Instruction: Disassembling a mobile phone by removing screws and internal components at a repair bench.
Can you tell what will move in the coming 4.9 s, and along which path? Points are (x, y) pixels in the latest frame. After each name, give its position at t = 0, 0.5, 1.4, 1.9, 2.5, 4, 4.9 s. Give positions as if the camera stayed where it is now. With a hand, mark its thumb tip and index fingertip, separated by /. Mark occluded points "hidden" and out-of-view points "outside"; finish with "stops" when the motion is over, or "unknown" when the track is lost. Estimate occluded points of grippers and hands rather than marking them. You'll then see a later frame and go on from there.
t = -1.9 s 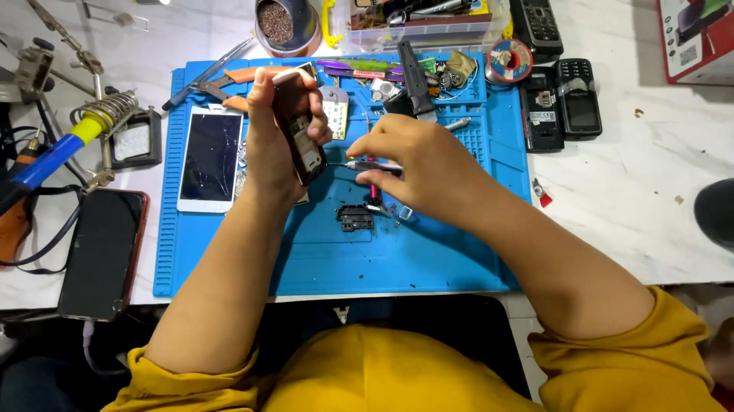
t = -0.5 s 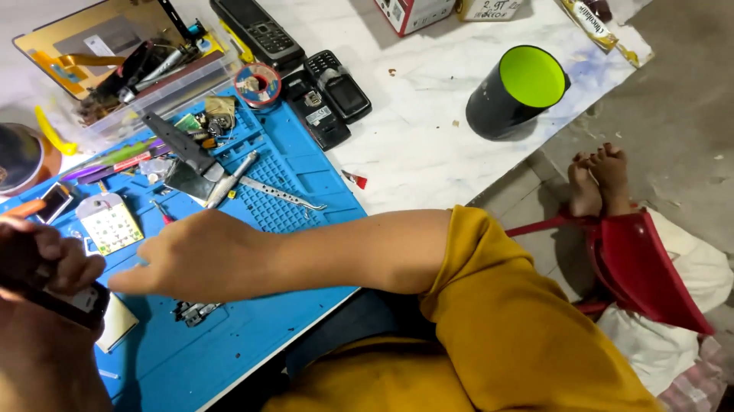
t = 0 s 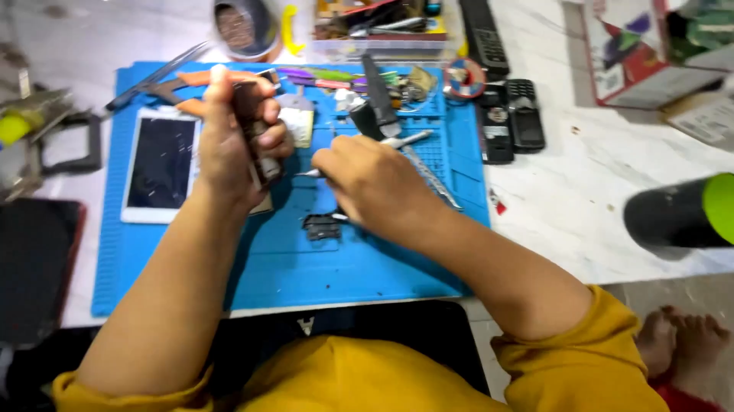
brown mobile phone with open back: (255, 132) (266, 138) (266, 131) (257, 131) (238, 122) (251, 126) (255, 131)
grey precision screwdriver: (321, 174) (361, 175) (341, 177) (340, 172) (358, 165) (339, 172) (349, 165)
left hand: (217, 69)/(270, 91) (243, 81)/(291, 101) (228, 74)/(275, 88) (211, 80)/(273, 82) (160, 82)/(252, 45) (191, 75)/(268, 52) (196, 92)/(271, 60)
right hand: (331, 179)/(325, 173) (338, 180)/(331, 173) (334, 185)/(322, 156) (328, 169)/(343, 136) (338, 162)/(343, 159) (328, 173)/(333, 172) (334, 170)/(332, 157)

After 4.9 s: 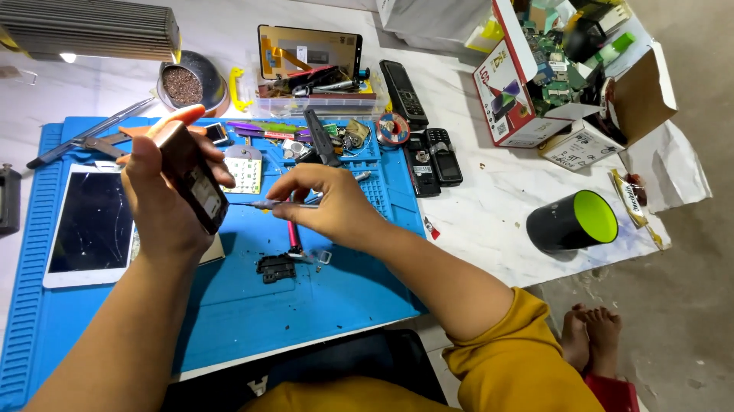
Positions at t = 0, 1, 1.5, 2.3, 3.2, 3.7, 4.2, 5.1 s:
brown mobile phone with open back: (193, 179) (187, 164) (164, 161) (166, 169) (178, 176) (204, 181) (205, 176) (215, 172)
grey precision screwdriver: (287, 206) (286, 202) (283, 199) (274, 215) (259, 230) (283, 228) (267, 229) (273, 232)
left hand: (134, 144)/(206, 114) (114, 135)/(191, 94) (75, 127)/(178, 104) (85, 132)/(190, 114) (112, 132)/(197, 122) (173, 141)/(228, 138) (174, 139)/(229, 140) (184, 140)/(232, 136)
right hand: (272, 212)/(270, 200) (279, 207)/(274, 197) (280, 204)/(278, 195) (269, 218)/(261, 217) (259, 235)/(250, 234) (266, 239)/(262, 233) (260, 224)/(267, 234) (266, 216)/(280, 248)

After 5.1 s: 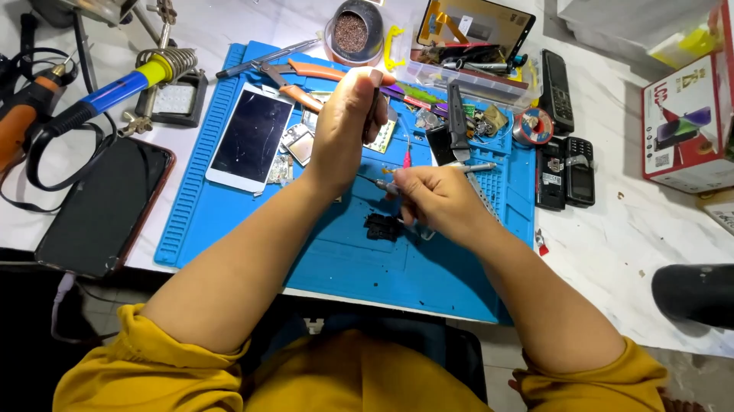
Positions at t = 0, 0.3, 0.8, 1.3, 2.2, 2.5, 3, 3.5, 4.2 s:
brown mobile phone with open back: (372, 118) (369, 121) (362, 119) (354, 120) (355, 124) (359, 125) (361, 127) (358, 125) (355, 122)
grey precision screwdriver: (396, 190) (401, 188) (416, 192) (394, 186) (407, 190) (410, 189) (414, 188) (406, 185) (403, 184)
left hand: (365, 79)/(393, 87) (357, 80)/(387, 91) (350, 73)/(381, 89) (339, 71)/(376, 81) (337, 73)/(376, 87) (340, 73)/(383, 88) (346, 74)/(388, 87) (338, 71)/(384, 84) (331, 68)/(384, 80)
right hand: (396, 173)/(395, 208) (388, 185)/(392, 189) (397, 193)/(392, 189) (388, 194)/(387, 193) (386, 191)/(403, 181) (391, 192)/(412, 154) (394, 192)/(405, 145) (397, 178)/(404, 146) (393, 184)/(394, 169)

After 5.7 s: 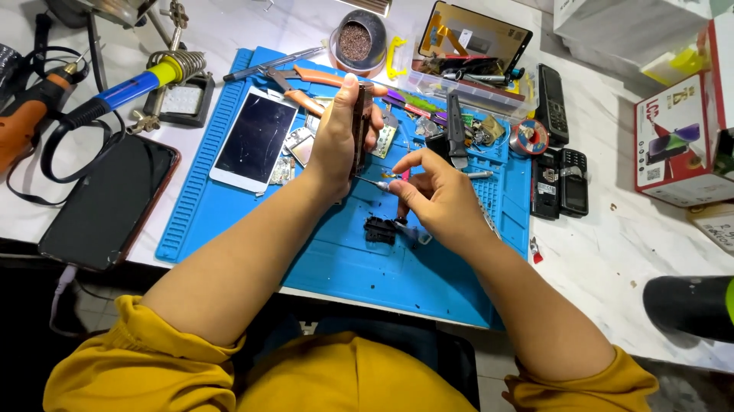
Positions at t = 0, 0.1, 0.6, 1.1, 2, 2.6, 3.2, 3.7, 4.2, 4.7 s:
brown mobile phone with open back: (360, 128) (356, 127) (357, 127) (356, 126) (358, 122) (386, 145) (386, 148) (390, 155) (398, 163) (397, 161)
grey precision screwdriver: (401, 191) (406, 187) (408, 192) (374, 247) (416, 242) (432, 198) (423, 199) (414, 194) (418, 196) (411, 194)
left hand: (349, 78)/(389, 91) (344, 76)/(379, 92) (339, 78)/(384, 86) (330, 78)/(378, 81) (320, 69)/(391, 80) (349, 95)/(410, 116) (348, 97)/(409, 119) (356, 108)/(412, 134) (367, 111)/(420, 140) (366, 112)/(420, 139)
right hand: (390, 184)/(394, 177) (387, 195)/(404, 166) (387, 198)/(396, 192) (389, 197)/(387, 184) (397, 229)/(397, 223) (412, 208)/(471, 206) (407, 208)/(465, 200) (407, 205)/(444, 183) (398, 205)/(445, 185) (412, 203)/(440, 183)

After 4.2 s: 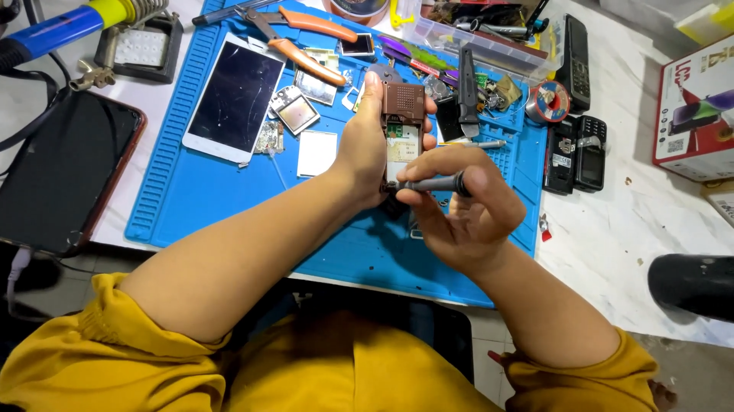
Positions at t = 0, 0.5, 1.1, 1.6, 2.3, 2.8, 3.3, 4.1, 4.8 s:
grey precision screwdriver: (434, 184) (424, 179) (443, 172) (464, 163) (434, 179) (434, 179) (426, 190) (437, 173) (436, 170)
right hand: (406, 192)/(475, 176) (423, 188)/(465, 171) (427, 184)/(483, 163) (438, 181)/(513, 142) (414, 188)/(479, 172) (416, 184)/(470, 176) (396, 215)/(463, 193) (431, 185)/(477, 151) (421, 185)/(472, 157)

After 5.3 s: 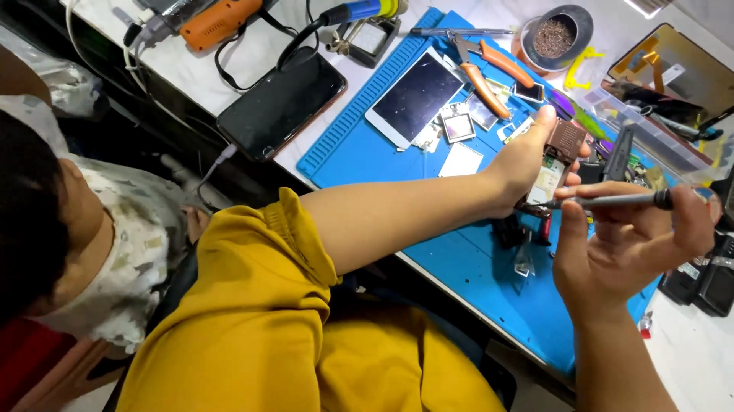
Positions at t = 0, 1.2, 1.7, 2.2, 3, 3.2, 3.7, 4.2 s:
brown mobile phone with open back: (553, 166) (550, 163) (550, 164) (553, 156) (527, 130) stops
grey precision screwdriver: (614, 201) (595, 198) (610, 206) (626, 202) (588, 204) (578, 223) stops
left hand: (548, 104)/(587, 152) (547, 99)/(585, 149) (548, 101)/(588, 149) (555, 94)/(595, 137) (553, 69)/(539, 103) (552, 71)/(538, 101) (558, 74)/(556, 96) (557, 71)/(555, 84)
right hand: (566, 196)/(659, 193) (552, 202)/(658, 194) (586, 209)/(692, 198) (627, 204)/(696, 185) (625, 190)/(623, 178) (641, 190)/(637, 184) (597, 188)/(625, 174) (623, 186)/(635, 171)

